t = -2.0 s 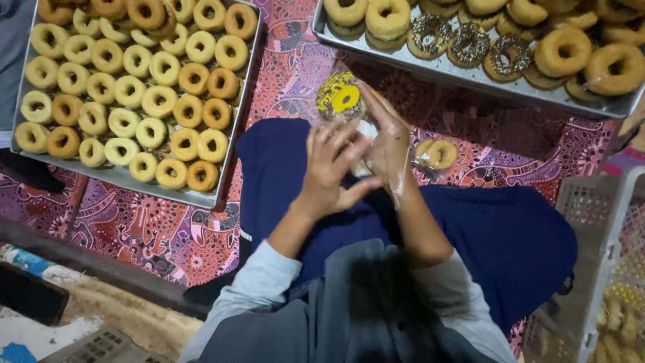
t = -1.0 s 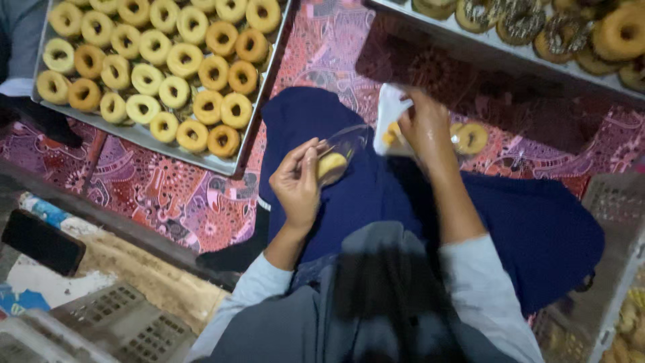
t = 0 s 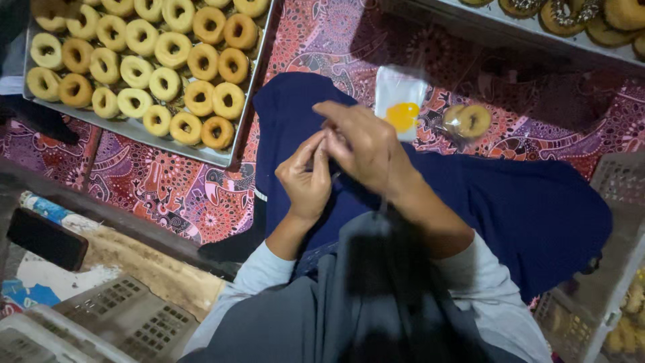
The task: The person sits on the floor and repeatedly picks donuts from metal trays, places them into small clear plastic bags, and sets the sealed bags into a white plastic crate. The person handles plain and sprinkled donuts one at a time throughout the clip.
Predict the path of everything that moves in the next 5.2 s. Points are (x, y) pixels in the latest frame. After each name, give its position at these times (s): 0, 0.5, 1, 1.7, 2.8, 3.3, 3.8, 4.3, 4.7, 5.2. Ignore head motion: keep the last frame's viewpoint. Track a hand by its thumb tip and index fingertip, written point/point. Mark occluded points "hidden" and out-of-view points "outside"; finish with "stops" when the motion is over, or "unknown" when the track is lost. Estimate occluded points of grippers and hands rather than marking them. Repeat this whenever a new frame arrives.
sprinkled donut in a clear bag: (328, 161) (334, 165) (325, 156) (469, 114) hidden hidden hidden hidden hidden hidden
chocolate sprinkled donut: (628, 11) (628, 11) (628, 11) (628, 11) (628, 11) (628, 11) (628, 11) (628, 11) outside (457, 69)
clear plastic bag with yellow label: hidden hidden hidden hidden (401, 104) (420, 102) (448, 78) (468, 38) (445, 28) (423, 32)
left hand: (322, 140)/(324, 129) (290, 134)/(309, 128) (303, 150)/(305, 162) (479, 115)/(466, 101) (394, 78)/(396, 70) (419, 97)/(422, 92) (431, 67)/(433, 45) (440, 104)/(443, 70) outside (386, 11)/outside
right hand: (335, 126)/(329, 98) (341, 147)/(332, 136) (349, 136)/(356, 146) (484, 115)/(492, 119) unknown

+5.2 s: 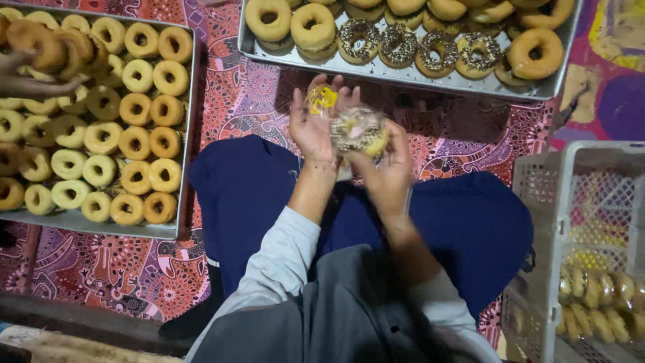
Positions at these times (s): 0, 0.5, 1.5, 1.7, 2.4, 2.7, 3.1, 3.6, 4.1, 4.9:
chocolate sprinkled donut: (359, 131) (346, 131) (327, 119) (282, 179) (242, 247) (229, 234) (249, 217) (268, 233) (279, 176) (391, 152)
clear plastic bag with yellow label: (324, 103) (337, 94) (328, 109) (284, 168) (252, 238) (236, 219) (250, 206) (269, 226) (279, 176) (391, 152)
left hand: (289, 89)/(318, 75) (351, 147)/(338, 115) (345, 176)/(311, 131) (309, 196)/(290, 174) (247, 206)/(250, 198) (226, 215)/(228, 202) (221, 197)/(233, 186) (248, 203)/(252, 204) (266, 191)/(265, 192) (368, 129)/(362, 130)
right hand: (352, 156)/(381, 119) (355, 147)/(373, 115) (336, 139)/(354, 103) (317, 176)/(314, 156) (247, 216)/(231, 199) (289, 186)/(287, 166) (278, 199)/(271, 193) (271, 192)/(272, 192) (301, 169)/(307, 165) (410, 126)/(417, 131)

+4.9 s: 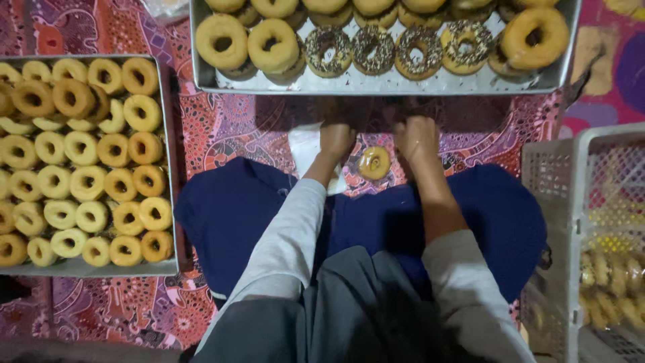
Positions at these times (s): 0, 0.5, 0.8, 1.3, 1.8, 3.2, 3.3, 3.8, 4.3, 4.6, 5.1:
chocolate sprinkled donut: (534, 38) (534, 38) (534, 38) (534, 38) (534, 38) (534, 38) (534, 38) (492, 135) (353, 126) (297, 176) (240, 283)
clear plastic bag with yellow label: hidden (357, 149) (377, 149) (372, 158) (382, 180) (399, 98) (393, 92) (357, 76) (349, 123) (296, 181) (238, 271)
left hand: (354, 129)/(347, 131) (359, 137)/(351, 133) (365, 134)/(360, 127) (368, 159)/(364, 143) (373, 175)/(378, 166) (355, 54)/(371, 57) (342, 51)/(364, 57) (309, 62)/(348, 54) (342, 146)/(366, 105) (346, 257)/(316, 224) (219, 260)/(226, 252)
right hand: (397, 123)/(405, 126) (376, 136)/(372, 127) (402, 130)/(401, 121) (449, 133)/(443, 121) (405, 177)/(403, 168) (574, 34)/(601, 8) (600, 25)/outside (487, 161)/(516, 99) (357, 165)/(385, 125) (323, 195)/(323, 164) (232, 288)/(235, 281)

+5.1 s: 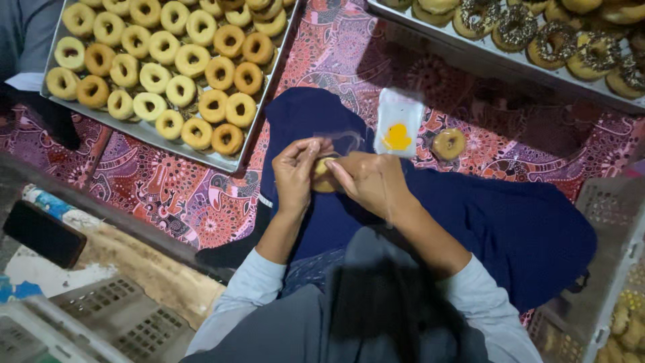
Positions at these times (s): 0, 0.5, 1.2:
right hand: (330, 165)/(333, 161) (368, 136)/(368, 119) (350, 132)/(341, 126)

